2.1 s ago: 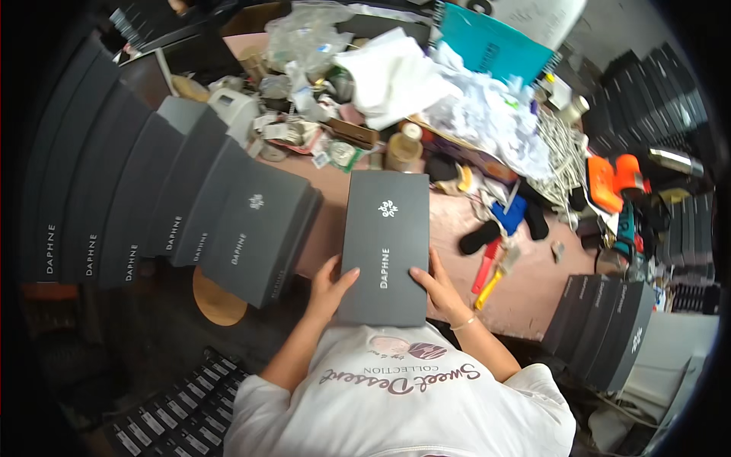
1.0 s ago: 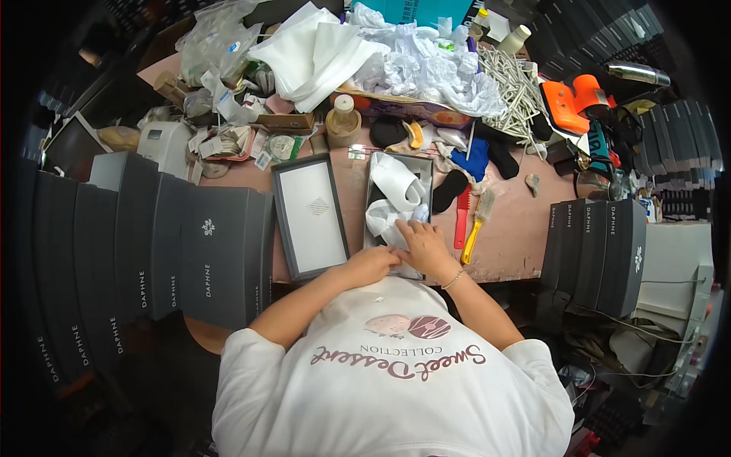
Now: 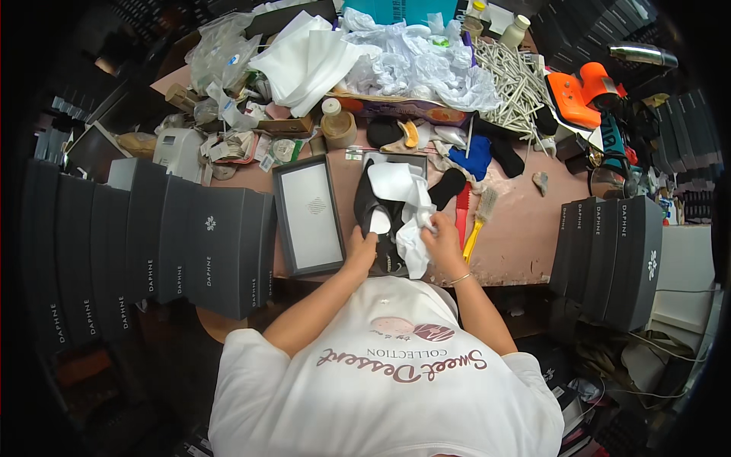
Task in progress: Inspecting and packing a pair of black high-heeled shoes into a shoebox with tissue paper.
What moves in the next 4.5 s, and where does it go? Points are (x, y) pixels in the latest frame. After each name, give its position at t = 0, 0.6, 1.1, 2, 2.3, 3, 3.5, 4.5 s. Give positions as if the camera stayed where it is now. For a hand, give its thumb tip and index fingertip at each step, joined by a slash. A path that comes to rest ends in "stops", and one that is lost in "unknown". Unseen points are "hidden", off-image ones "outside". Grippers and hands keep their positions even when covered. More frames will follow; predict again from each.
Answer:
black pointed high-heeled shoe: (373, 217) (318, 216) (341, 229) (339, 233) (343, 233) (337, 224) (332, 207) (312, 207)
crumpled white tissue wrapper: (416, 231) (382, 212) (382, 212) (382, 212) (382, 212) (382, 212) (382, 212) (376, 217)
curled white foam strip: (392, 182) (444, 164) stops
white oval shoe insert: (380, 222) (336, 213) (350, 227) (418, 217) (404, 227) (344, 212) (333, 200) hidden
left hand: (372, 235)/(368, 227) (333, 229)/(340, 219) (358, 257)/(363, 235) (345, 259)/(360, 244) (347, 260)/(361, 245) (340, 254)/(349, 237) (329, 239)/(339, 226) (370, 237)/(379, 229)
right hand: (426, 231)/(430, 223) (359, 223)/(369, 202) (365, 240)/(365, 221) (427, 221)/(428, 222) (413, 240)/(415, 235) (412, 189)/(412, 183) (441, 201)/(445, 187) (382, 270)/(374, 259)

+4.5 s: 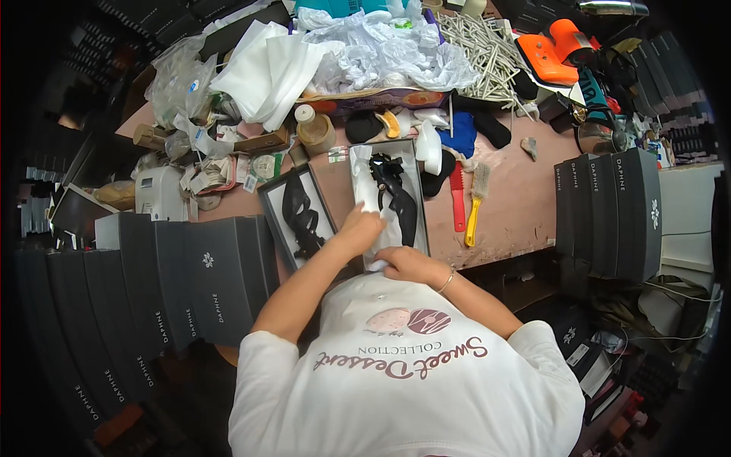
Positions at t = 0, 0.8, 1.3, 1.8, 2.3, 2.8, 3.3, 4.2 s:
black pointed high-heeled shoe: (396, 199) (400, 204) (312, 218) (288, 212) (279, 226) stops
crumpled white tissue wrapper: (372, 217) (316, 162) stops
white tissue wrapper: hidden (382, 214) (382, 214) (474, 189) (431, 238) (513, 242) (446, 229) (452, 201)
long ribbed white tissue sheet: hidden hidden (393, 199) (393, 199) (371, 194) (466, 184) (448, 166) (290, 165)
bluish-white paper wad: hidden (400, 173) (413, 184) (429, 196) (448, 212) (441, 196) (434, 181) (485, 141)
left hand: (371, 237)/(377, 227) (350, 210)/(344, 189) (302, 217)/(301, 202) (316, 214)/(296, 194) (390, 228)/(396, 217) (393, 224)/(375, 193) (359, 187)/(365, 166) (174, 180)/(176, 168)
right hand: (389, 269)/(379, 259) (403, 186)/(402, 164) (390, 231)/(390, 217) (484, 187)/(491, 161) (434, 226)/(434, 204) (507, 212)/(503, 207) (411, 187)/(402, 166) (476, 146)/(488, 125)

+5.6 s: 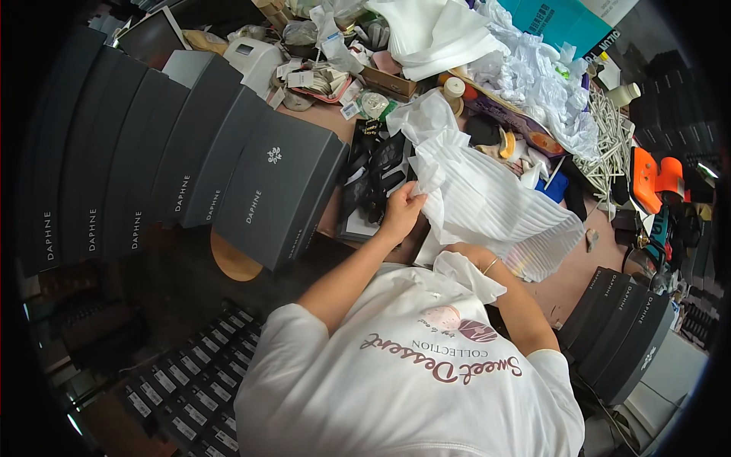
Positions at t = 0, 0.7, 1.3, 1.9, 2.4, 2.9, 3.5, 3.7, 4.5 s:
gray shoebox base with white interior: (455, 208) (455, 208) (455, 208) (455, 208) (455, 208) (509, 244) (450, 226) (467, 215) (465, 203)
white tissue wrapper: (468, 274) (521, 290) (469, 245) (451, 226) (455, 232) (490, 278) (447, 252) (459, 247) hidden
long ribbed white tissue sheet: (489, 206) (471, 217) (495, 214) (476, 213) (477, 205) (520, 255) (471, 223) (479, 211) (479, 211)
curled white foam strip: (531, 175) (531, 175) (531, 175) (531, 175) (531, 175) (531, 175) (531, 175) (540, 206) (531, 261)
bluish-white paper wad: hidden (510, 256) (488, 212) (479, 180) (479, 180) (532, 188) (457, 174) (474, 164) (474, 164)
left hand: (426, 195)/(428, 187) (395, 207)/(394, 197) (398, 217)/(398, 211) (375, 214)/(375, 205) (432, 211)/(425, 192) (472, 236)/(476, 212) (430, 218)/(415, 198) (453, 233)/(458, 198) (509, 242)/(512, 232)
right hand: (443, 270)/(438, 264) (489, 271)/(484, 259) (476, 219)/(486, 195) (419, 249)/(422, 214) (465, 225)/(481, 202) (534, 272)/(539, 254) (488, 237)/(493, 230) (528, 221)/(548, 216) (508, 260)/(499, 250)

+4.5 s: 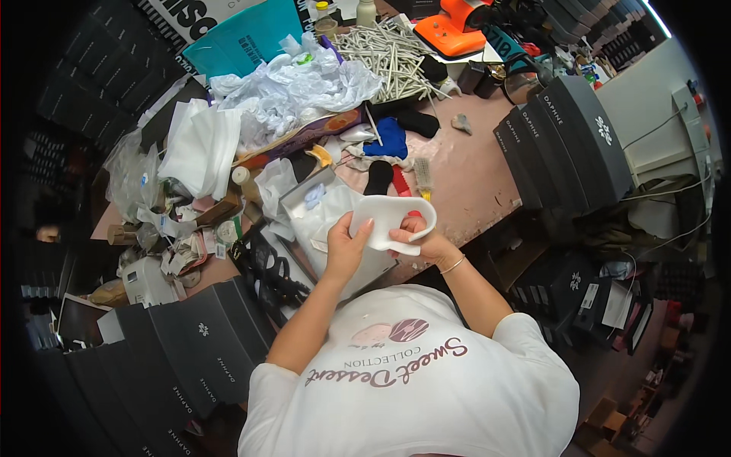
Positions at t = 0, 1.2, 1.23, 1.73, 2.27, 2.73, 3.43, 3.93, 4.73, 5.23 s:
black pointed high-heeled shoe: (256, 280) (256, 280) (256, 280) (261, 290) (288, 276) (313, 274) (318, 273) (317, 271) (312, 277) (319, 276)
white oval shoe insert: hidden hidden hidden hidden (272, 273) (304, 264) (305, 262) (306, 261) (298, 266) (314, 267)
bluish-white paper wad: hidden hidden hidden (266, 297) (283, 272) (315, 269) (304, 260) (318, 268) (307, 223) (307, 223)
left hand: (373, 225)/(371, 214) (299, 304)/(281, 294) (296, 304)/(277, 296) (289, 310)/(267, 304) (265, 305)/(266, 283) (341, 297)/(320, 268) (339, 286)/(320, 261) (337, 284)/(318, 261) (334, 286)/(311, 267) (340, 283)/(312, 263)
right hand: (393, 232)/(383, 232) (299, 281)/(288, 274) (301, 281)/(293, 276) (273, 261)/(261, 248) (318, 283)/(309, 259) (341, 286)/(345, 294) (312, 255)/(297, 252) (328, 262)/(314, 260) (319, 264)/(310, 260) (339, 271)/(330, 266)

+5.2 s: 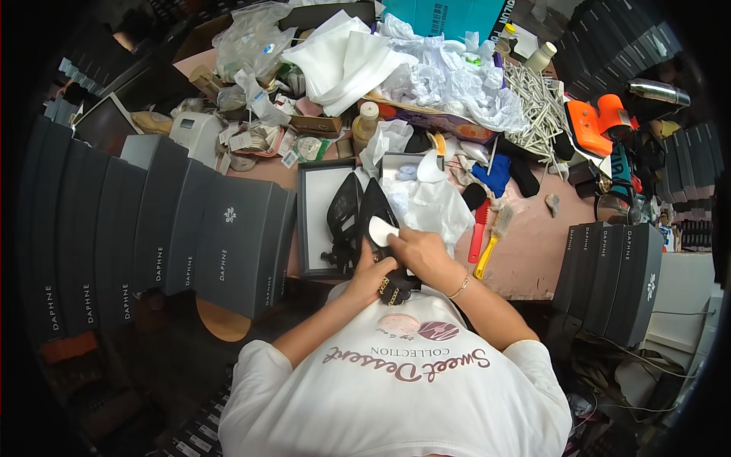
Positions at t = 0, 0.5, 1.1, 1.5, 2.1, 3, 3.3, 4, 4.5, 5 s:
black pointed high-heeled shoe: (343, 221) (343, 221) (343, 221) (343, 221) (343, 221) (344, 222) (333, 224) (365, 237) (392, 235) (377, 234)
black pointed high-heeled shoe: (382, 241) (387, 233) (384, 245) (371, 239) (383, 240) (523, 223) (537, 224) stops
white oval shoe insert: hidden hidden hidden hidden hidden hidden (334, 219) (358, 216) (387, 225) (372, 219)
white oval shoe insert: (382, 231) (384, 213) (373, 218) (366, 221) hidden hidden hidden hidden hidden hidden
bluish-white paper wad: (402, 192) (402, 192) (400, 192) (399, 193) (379, 222) (522, 223) hidden hidden hidden hidden
left hand: (394, 260)/(378, 227) (395, 257)/(377, 224) (391, 262)/(374, 231) (380, 257)/(370, 233) (388, 260)/(379, 232) (337, 225)/(321, 218) (324, 229)/(330, 229) (369, 252)/(377, 248) (395, 258)/(392, 235) (379, 259)/(376, 241)
right hand: (401, 249)/(397, 240) (429, 172)/(438, 149) (380, 210)/(368, 183) (400, 208)/(406, 188) (393, 230)/(385, 219) (527, 224)/(537, 202) (465, 165)/(462, 152) (467, 182)/(458, 165) (403, 223)/(398, 210) (414, 180)/(404, 167)

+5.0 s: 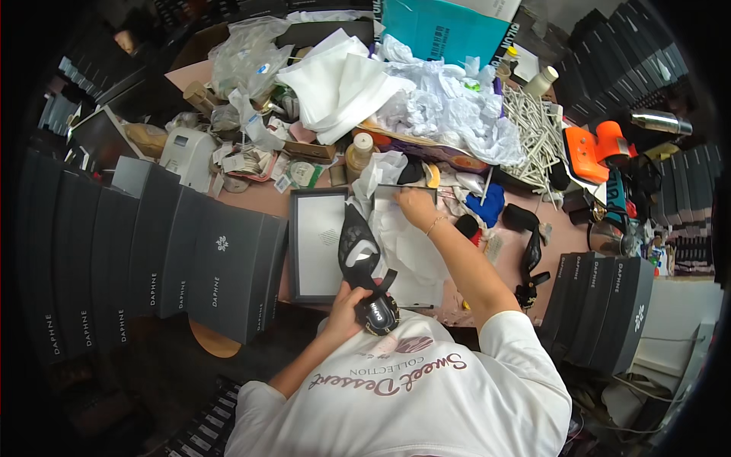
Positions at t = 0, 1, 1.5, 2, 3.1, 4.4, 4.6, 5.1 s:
black pointed high-heeled shoe: (365, 267) (380, 278) (385, 282) (396, 278) (375, 285) (341, 287) (331, 279) (352, 276)
crumpled white tissue wrapper: (378, 176) (378, 176) (378, 176) (378, 176) (378, 176) (345, 198) (336, 209) (359, 200)
bluish-white paper wad: (400, 198) (382, 256) (378, 261) hidden hidden hidden hidden hidden
black wiping cloth: (466, 227) (466, 227) (466, 227) (466, 227) (466, 227) (363, 198) (297, 243) (419, 176)
left hand: (367, 292)/(364, 274) (376, 295)/(381, 276) (379, 269)/(356, 229) (385, 251)/(378, 224) (363, 241)/(398, 246) (322, 260)/(355, 246) (306, 259)/(342, 241) (333, 248)/(369, 239)
right hand: (404, 208)/(394, 196) (383, 259)/(393, 232) (392, 264)/(398, 218) (401, 253)/(417, 221) (466, 241)/(463, 226) (367, 211)/(363, 195) (315, 247)/(304, 234) (416, 181)/(423, 162)

